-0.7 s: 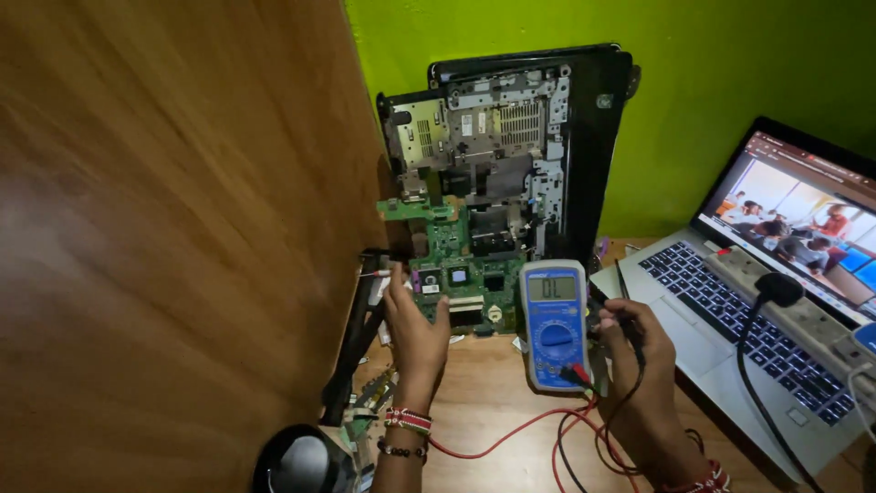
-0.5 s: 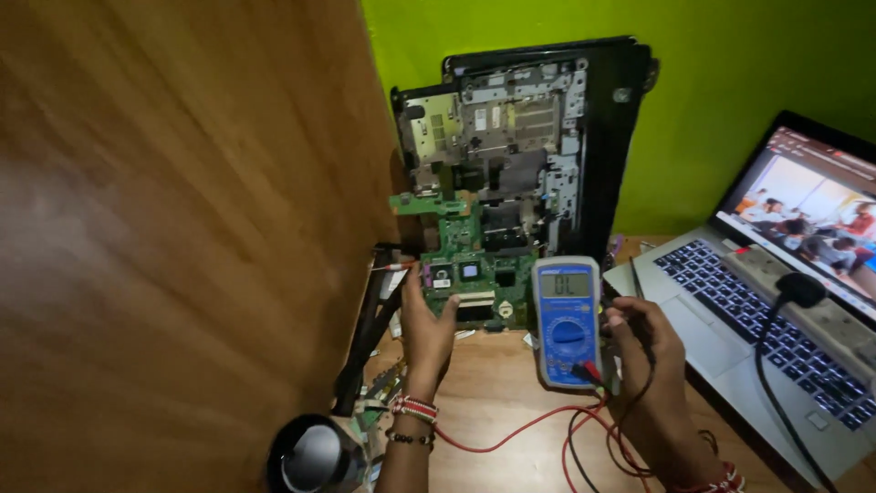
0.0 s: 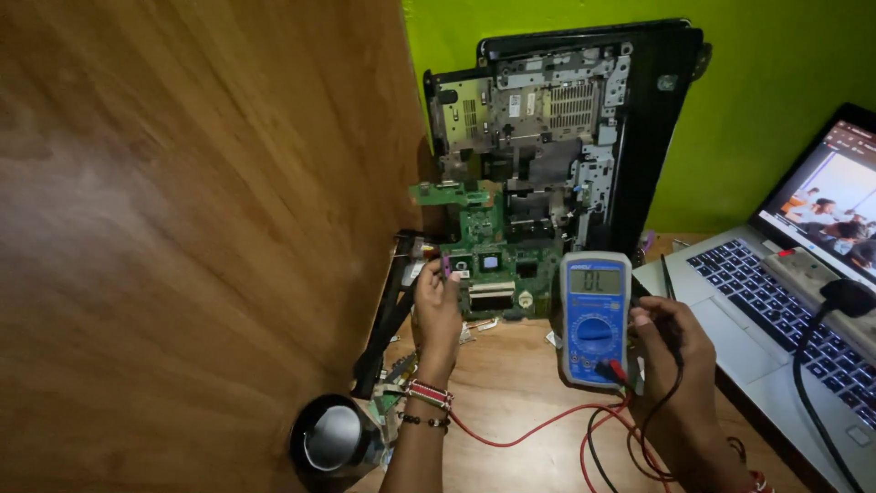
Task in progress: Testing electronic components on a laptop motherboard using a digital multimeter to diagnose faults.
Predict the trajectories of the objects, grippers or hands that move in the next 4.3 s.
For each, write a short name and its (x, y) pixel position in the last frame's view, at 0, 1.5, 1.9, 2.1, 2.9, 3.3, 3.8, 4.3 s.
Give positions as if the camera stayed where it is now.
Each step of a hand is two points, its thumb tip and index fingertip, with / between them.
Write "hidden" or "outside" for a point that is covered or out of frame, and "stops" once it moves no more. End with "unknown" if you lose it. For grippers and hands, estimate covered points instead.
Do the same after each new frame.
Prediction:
blue digital multimeter: (595, 320) (595, 320) (596, 320) (599, 318) (556, 298) (509, 287) (534, 299) (547, 307)
green laptop motherboard: (489, 257) (495, 239) stops
left hand: (454, 271)/(450, 264) (450, 279)/(431, 249) (566, 316)/(553, 284) (582, 324)/(570, 290) (518, 290)/(543, 297) (474, 284)/(506, 277) (497, 284)/(539, 284) (516, 298)/(535, 305)
right hand: (641, 312)/(632, 305) (642, 314)/(631, 306) (665, 314)/(656, 302) (641, 314)/(625, 299) (663, 310)/(647, 298) (683, 302)/(677, 297) (623, 320)/(601, 316) (564, 362)/(549, 331)

